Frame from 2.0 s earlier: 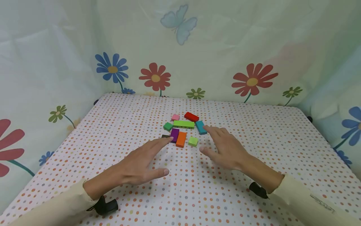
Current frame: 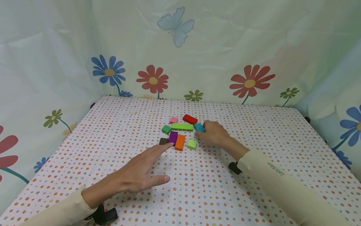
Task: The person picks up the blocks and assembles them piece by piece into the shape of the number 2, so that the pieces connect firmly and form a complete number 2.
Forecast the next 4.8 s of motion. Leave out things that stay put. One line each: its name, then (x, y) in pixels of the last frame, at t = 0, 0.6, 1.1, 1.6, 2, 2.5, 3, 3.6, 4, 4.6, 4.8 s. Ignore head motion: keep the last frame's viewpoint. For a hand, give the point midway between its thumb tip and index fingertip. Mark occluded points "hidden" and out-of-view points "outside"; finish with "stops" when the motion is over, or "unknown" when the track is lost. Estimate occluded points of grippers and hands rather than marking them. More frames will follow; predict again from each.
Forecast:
blue rectangular block: (200, 129) (199, 129) (200, 128) (200, 128) (200, 131) (199, 138) (196, 146) (195, 156) (195, 162) (196, 170) (197, 172)
right hand: (208, 132) (210, 133) (210, 133) (210, 131) (209, 133) (209, 139) (205, 148) (205, 158) (205, 164) (205, 172) (206, 175)

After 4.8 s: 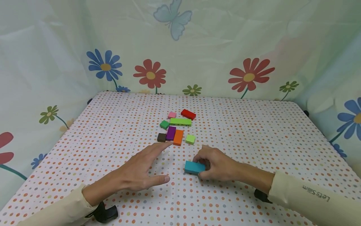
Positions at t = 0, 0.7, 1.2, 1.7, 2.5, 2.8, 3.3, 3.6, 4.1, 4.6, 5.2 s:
blue rectangular block: (195, 168) (197, 174) stops
left hand: (179, 158) (180, 159) (180, 156) (183, 153) (187, 145) (188, 140) (187, 130) (187, 126) (188, 118) stops

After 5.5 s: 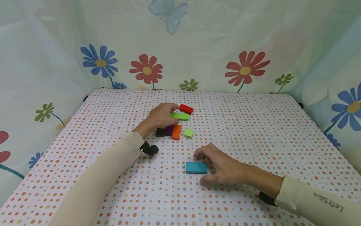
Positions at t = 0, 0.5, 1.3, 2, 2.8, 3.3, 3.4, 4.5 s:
long lime green block: (179, 116) (179, 116) (179, 116) (180, 116) (178, 111) (180, 114) (179, 115) (175, 125)
left hand: (187, 115) (185, 115) (186, 116) (186, 117) (185, 111) (185, 114) (185, 114) (180, 126)

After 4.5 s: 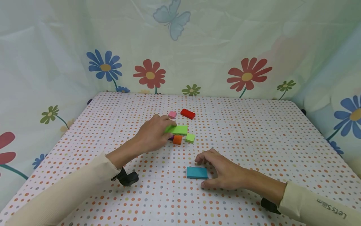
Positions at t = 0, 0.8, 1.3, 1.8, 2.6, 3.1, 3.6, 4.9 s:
long lime green block: (177, 129) (174, 139) (175, 148) (174, 153) (175, 164) (174, 167) stops
left hand: (182, 130) (180, 140) (181, 148) (180, 154) (180, 164) (179, 167) (181, 169) (182, 170)

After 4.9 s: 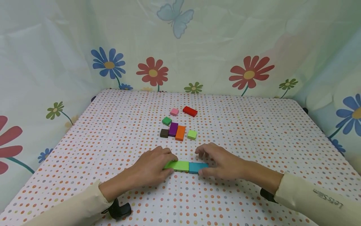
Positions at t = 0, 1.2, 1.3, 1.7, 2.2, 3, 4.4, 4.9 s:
red rectangular block: (190, 111) (190, 111) (190, 111) (190, 111) (190, 111) (190, 111) (189, 108) (181, 108)
right hand: (204, 163) (205, 117) (205, 115) (205, 112) (203, 109) (202, 110) (201, 111) (193, 111)

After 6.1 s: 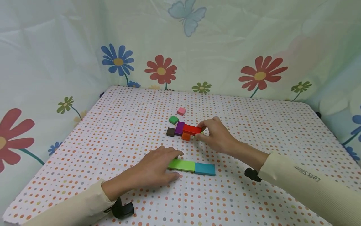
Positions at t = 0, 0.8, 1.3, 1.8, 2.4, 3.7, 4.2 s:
red rectangular block: (192, 130) (187, 143) (183, 149) (180, 151) stops
left hand: (189, 165) (184, 158) (182, 156) (182, 158) (184, 160) (187, 168) (187, 167)
right hand: (205, 131) (200, 145) (195, 150) (192, 151) stops

